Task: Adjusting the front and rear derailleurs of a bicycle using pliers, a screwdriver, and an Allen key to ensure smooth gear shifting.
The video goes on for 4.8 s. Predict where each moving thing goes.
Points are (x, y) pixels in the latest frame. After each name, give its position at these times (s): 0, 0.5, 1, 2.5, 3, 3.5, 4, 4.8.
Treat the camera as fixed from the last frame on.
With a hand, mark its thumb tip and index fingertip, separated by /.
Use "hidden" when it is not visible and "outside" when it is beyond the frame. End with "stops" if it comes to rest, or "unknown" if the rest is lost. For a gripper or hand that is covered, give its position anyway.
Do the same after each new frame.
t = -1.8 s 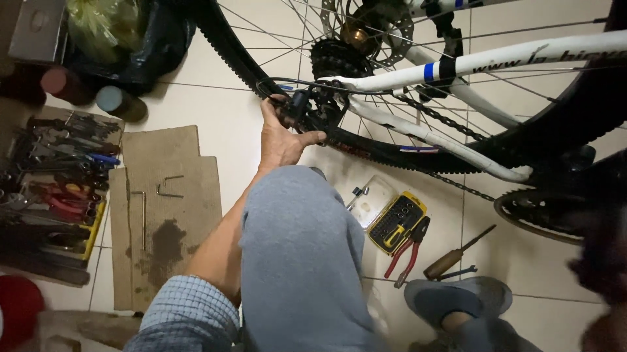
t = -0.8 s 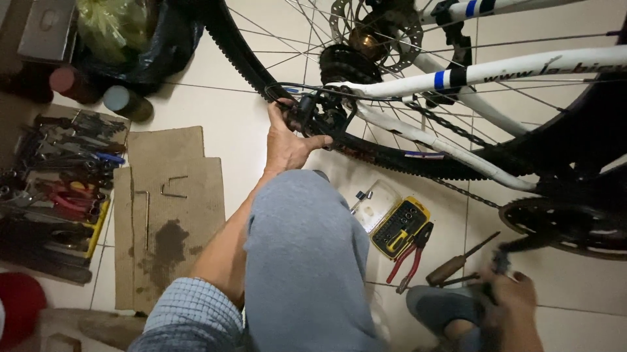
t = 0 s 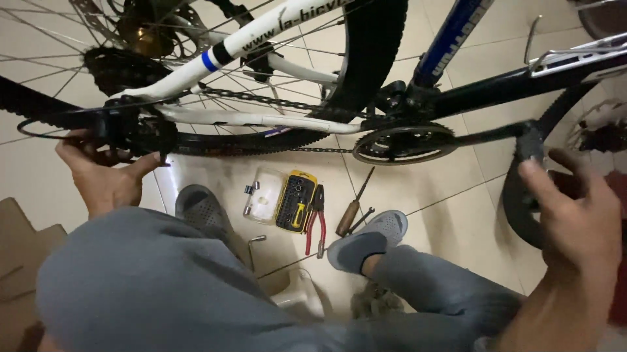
black bicycle pedal and crank: (530, 156) (336, 175) (397, 197) hidden hidden hidden hidden hidden
black rear derailleur: (125, 132) (129, 131) (121, 134) (120, 136) (120, 139) (126, 138) (112, 157) (123, 141)
white plastic stool: (297, 298) (297, 298) (297, 298) (297, 298) (297, 298) (297, 298) (299, 322) outside
left hand: (161, 156)/(93, 136) (161, 156)/(95, 138) (158, 158)/(88, 139) (159, 159)/(81, 140) (160, 159)/(85, 141) (161, 168)/(84, 137) (75, 216)/(43, 181) (153, 163)/(113, 148)
right hand: (523, 165)/(550, 151) (340, 170)/(332, 157) (386, 202)/(410, 201) unknown

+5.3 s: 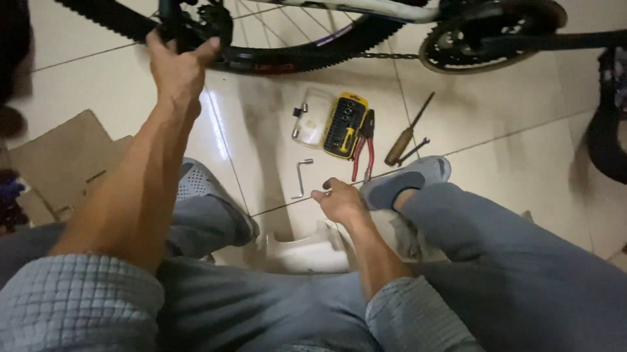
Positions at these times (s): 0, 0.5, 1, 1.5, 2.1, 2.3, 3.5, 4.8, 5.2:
wooden-handled screwdriver: (408, 133) (408, 133) (406, 136) (401, 134) (384, 119) (349, 123) (278, 146) (254, 135) (243, 132)
black rear derailleur: (191, 24) (186, 22) (182, 22) (179, 21) (178, 16) (180, 14) (180, 22) (170, 17) (177, 19)
left hand: (217, 39)/(170, 23) (219, 45)/(165, 31) (216, 43)/(166, 30) (216, 46)/(139, 24) (211, 33)/(155, 25) (213, 37)/(155, 19) (203, 54)/(155, 22) (197, 39)/outside (199, 46)/outside
right hand: (314, 193)/(325, 189) (404, 140)/(424, 146) (404, 141)/(417, 141) (399, 136)/(410, 139) (379, 122)/(390, 125) (347, 125)/(363, 126) (285, 173)/(298, 147) (265, 166)/(274, 143) (256, 169)/(273, 138)

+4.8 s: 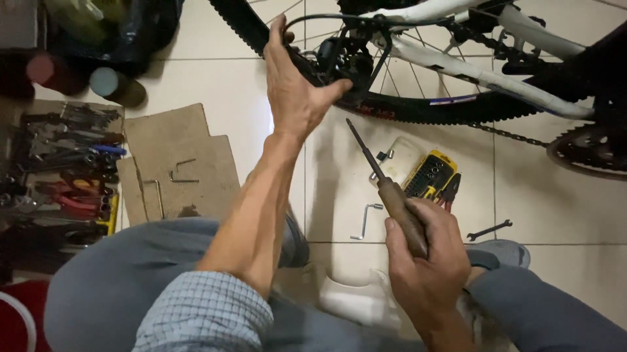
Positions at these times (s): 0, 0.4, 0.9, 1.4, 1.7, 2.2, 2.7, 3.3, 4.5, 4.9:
wooden-handled screwdriver: (388, 188) (383, 184) (391, 180) (377, 162) (368, 152) (368, 152) (367, 160) (359, 163) (360, 156) (353, 154)
black rear derailleur: (339, 61) (344, 63) (352, 56) (351, 57) (351, 58) (352, 57) (352, 59) (342, 64) stops
left hand: (350, 82)/(278, 18) (346, 87)/(323, 38) (343, 83)/(330, 54) (345, 81)/(327, 56) (347, 78)/(328, 51) (347, 79)/(330, 49) (348, 79)/(331, 52) (334, 105)/(337, 113) (347, 110)/(349, 95) (352, 104)/(315, 89)
right hand: (391, 222)/(408, 203) (385, 223)/(418, 202) (388, 224)/(422, 211) (368, 200)/(385, 194) (357, 189)/(370, 184) (358, 191)/(370, 183) (361, 197)/(367, 193) (353, 204)/(362, 197) (354, 198)/(362, 190) (346, 194)/(352, 185)

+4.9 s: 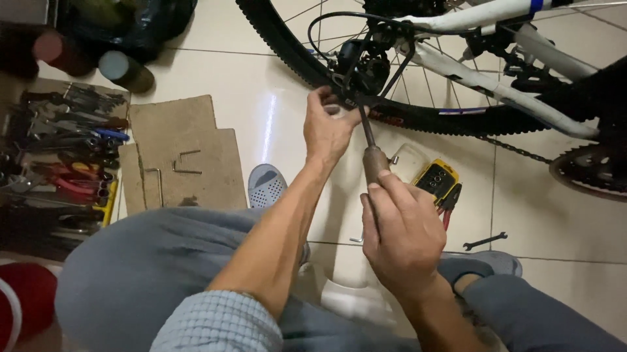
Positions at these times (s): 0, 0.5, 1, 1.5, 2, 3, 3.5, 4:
wooden-handled screwdriver: (374, 156) (360, 140) (360, 137) (370, 144) (381, 142) (385, 140) (390, 141) (424, 229)
left hand: (368, 107)/(331, 90) (373, 90)/(340, 64) (373, 88)/(342, 72) (374, 88)/(344, 73) (374, 88)/(344, 76) (373, 88)/(345, 75) (374, 91)/(341, 70) (370, 98)/(333, 72)
right hand: (364, 195)/(371, 187) (348, 176)/(370, 160) (352, 174)/(363, 164) (376, 185)/(376, 175) (381, 172)/(404, 160) (381, 173)/(407, 162) (393, 169)/(413, 158) (447, 233)/(454, 230)

